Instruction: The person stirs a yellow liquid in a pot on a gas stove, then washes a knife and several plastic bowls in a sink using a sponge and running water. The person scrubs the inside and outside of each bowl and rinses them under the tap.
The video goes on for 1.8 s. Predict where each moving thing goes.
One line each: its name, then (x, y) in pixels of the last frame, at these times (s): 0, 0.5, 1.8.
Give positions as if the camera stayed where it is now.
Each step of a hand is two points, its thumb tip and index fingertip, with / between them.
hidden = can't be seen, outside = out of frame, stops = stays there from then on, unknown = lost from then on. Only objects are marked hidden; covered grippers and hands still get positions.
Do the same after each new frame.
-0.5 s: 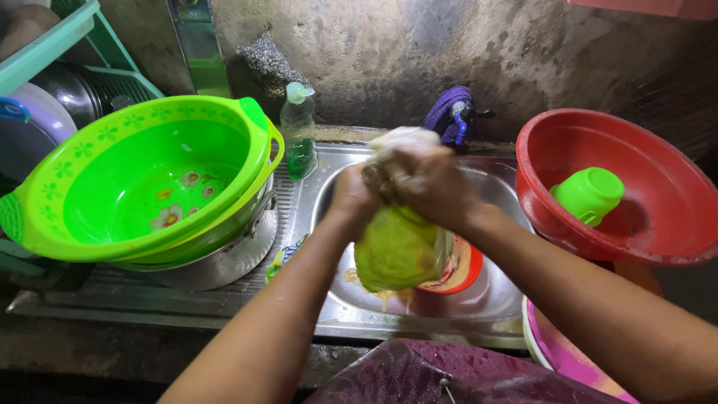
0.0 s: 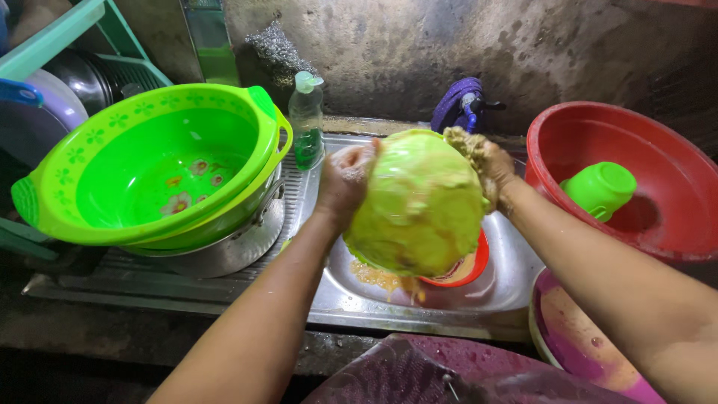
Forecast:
yellow-green plastic bowl: (416, 203) (403, 220) (435, 200)
soapy brownish scrubbing sponge: (469, 155) (420, 163) (386, 201)
left hand: (375, 144)/(380, 160) (373, 216)/(399, 211) (394, 228)/(409, 226)
right hand: (459, 138)/(445, 137) (424, 137)/(416, 139) (399, 188)/(395, 179)

